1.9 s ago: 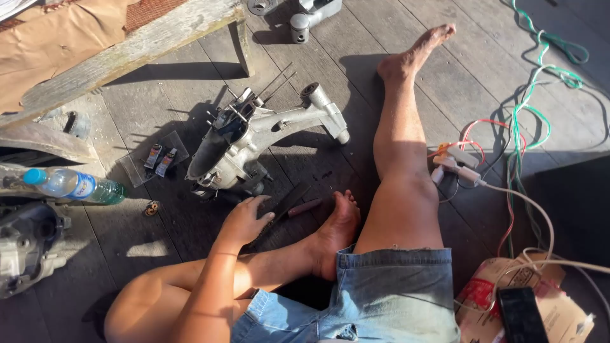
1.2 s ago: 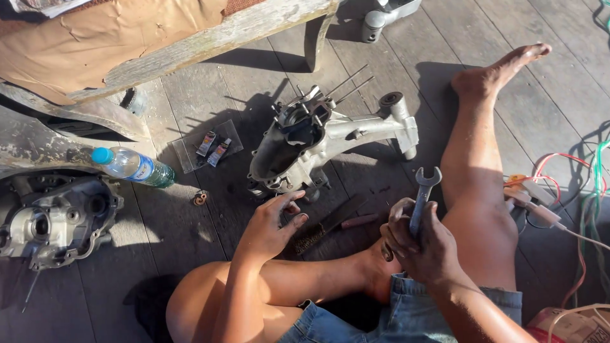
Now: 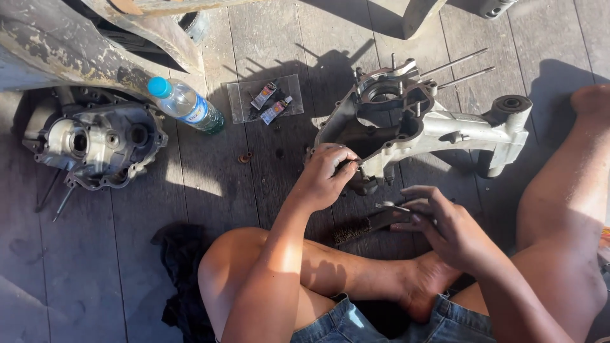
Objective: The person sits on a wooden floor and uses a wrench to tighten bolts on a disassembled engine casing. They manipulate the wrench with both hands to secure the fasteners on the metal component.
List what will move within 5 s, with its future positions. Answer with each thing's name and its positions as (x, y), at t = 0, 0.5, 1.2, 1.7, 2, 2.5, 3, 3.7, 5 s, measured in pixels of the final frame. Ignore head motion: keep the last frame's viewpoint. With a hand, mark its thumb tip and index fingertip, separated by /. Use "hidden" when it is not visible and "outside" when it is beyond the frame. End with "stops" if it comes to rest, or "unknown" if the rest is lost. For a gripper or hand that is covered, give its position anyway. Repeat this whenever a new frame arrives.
silver open-end wrench: (408, 212) (405, 183) (402, 177) (369, 204) (336, 196) (412, 208) (402, 178) (394, 173) (401, 192)
right hand: (417, 222)/(407, 195) (403, 189)/(396, 178) (397, 181)/(394, 171) (366, 194)/(358, 200) (340, 193)/(329, 192) (412, 217)/(401, 202) (414, 187)/(405, 178) (407, 176)/(403, 171) (399, 196)/(394, 189)

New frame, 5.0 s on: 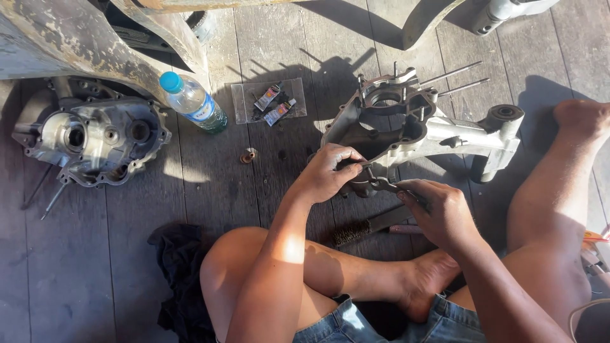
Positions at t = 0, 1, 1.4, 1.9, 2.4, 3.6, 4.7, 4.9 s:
silver open-end wrench: (404, 191) (346, 201) (393, 213) (404, 190) (350, 199) (408, 186) (349, 240) (403, 209)
right hand: (402, 195)/(397, 189) (353, 199)/(336, 200) (389, 219)/(386, 211) (406, 193)/(404, 189) (349, 198)/(338, 201) (417, 196)/(410, 184) (344, 245)/(333, 240) (394, 223)/(391, 208)

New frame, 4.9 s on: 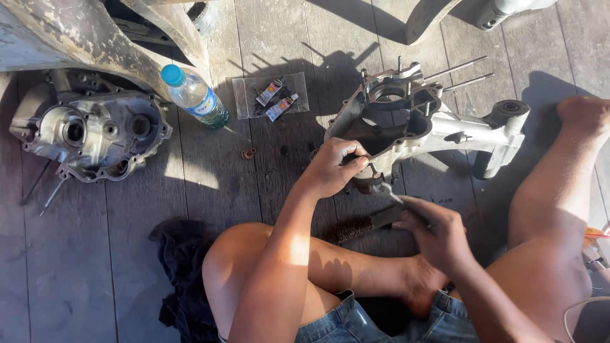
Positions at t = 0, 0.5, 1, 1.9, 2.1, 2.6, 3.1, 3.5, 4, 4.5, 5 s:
silver open-end wrench: (407, 205) (408, 189) (348, 198) (402, 193) (365, 201) (360, 220) (412, 200) (416, 181) (416, 170) (400, 157) (370, 194)
left hand: (367, 158)/(367, 164) (365, 158)/(368, 162) (365, 158)/(368, 159) (366, 157)/(369, 159) (368, 160)/(371, 157) (361, 165)/(362, 165) (366, 173)/(362, 161) (361, 163)/(368, 161) (363, 167)/(368, 161) (362, 167)/(364, 161) (369, 160)/(370, 152)
right hand: (398, 218)/(394, 204) (415, 194)/(408, 190) (329, 209)/(321, 215) (405, 202)/(400, 202) (356, 210)/(351, 216) (355, 237)/(343, 247) (424, 218)/(419, 205) (434, 190)/(430, 182) (439, 174)/(432, 167) (416, 148)/(411, 144) (364, 204)/(362, 205)

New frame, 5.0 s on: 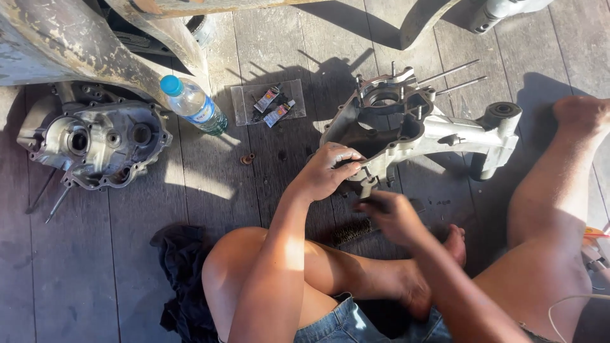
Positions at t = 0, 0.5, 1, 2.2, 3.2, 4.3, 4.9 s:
silver open-end wrench: (365, 198) (378, 233) (412, 173) (341, 195) (410, 182) (411, 200) (409, 175)
left hand: (363, 164)/(364, 156) (357, 167)/(364, 161) (359, 167)/(366, 167) (360, 166)/(360, 162) (360, 168)/(365, 165) (361, 177)/(361, 160) (362, 176)/(365, 165)
right hand: (360, 207)/(358, 208) (380, 249)/(362, 224) (438, 182)/(425, 169) (327, 203)/(323, 205) (427, 192)/(420, 183) (417, 216)/(411, 201) (430, 181)/(425, 171)

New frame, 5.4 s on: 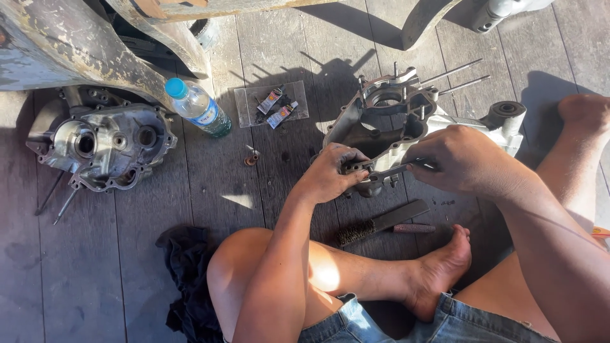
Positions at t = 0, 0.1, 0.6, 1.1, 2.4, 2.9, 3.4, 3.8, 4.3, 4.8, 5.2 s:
silver open-end wrench: (400, 170) (400, 170) (347, 200) (411, 200) (399, 167) (380, 201) (348, 251) (413, 185) (405, 169) (402, 183) (343, 199)
left hand: (363, 177)/(366, 165) (358, 178)/(366, 164) (355, 164)/(362, 154) (359, 180)/(361, 162) (361, 180)/(366, 164) (360, 178)/(363, 164) (358, 180)/(361, 162) (363, 183)/(367, 168) (366, 183)/(367, 168) (363, 182)/(367, 170) (329, 195)/(322, 186)
right hand: (420, 172)/(413, 162) (421, 173)/(419, 167) (332, 211)/(317, 224) (422, 218)/(415, 208) (416, 172)/(411, 163) (381, 211)/(376, 219) (349, 255)/(342, 246) (430, 195)/(430, 190) (424, 172)/(424, 164) (416, 194)/(410, 190) (317, 231)/(325, 222)

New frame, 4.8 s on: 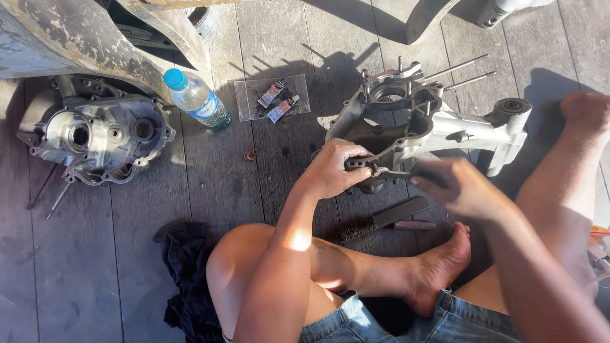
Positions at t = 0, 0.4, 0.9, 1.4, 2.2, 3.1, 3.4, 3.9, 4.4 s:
silver open-end wrench: (405, 175) (345, 191) (342, 175) (401, 159) (345, 189) (387, 187) (360, 191) (339, 173) (392, 144)
left hand: (366, 173)/(370, 162) (331, 187)/(324, 177) (312, 186)/(311, 184) (369, 151)/(368, 136) (334, 210)/(333, 204) (369, 215)/(365, 198) (353, 211)/(352, 206) (322, 186)/(317, 175) (383, 160)/(388, 127)
right hand: (419, 187)/(413, 182) (318, 223)/(326, 214) (368, 211)/(369, 203) (421, 148)/(421, 141) (344, 255)/(338, 235) (403, 197)/(405, 196) (362, 214)/(359, 213) (385, 185)/(380, 162) (403, 151)/(409, 124)

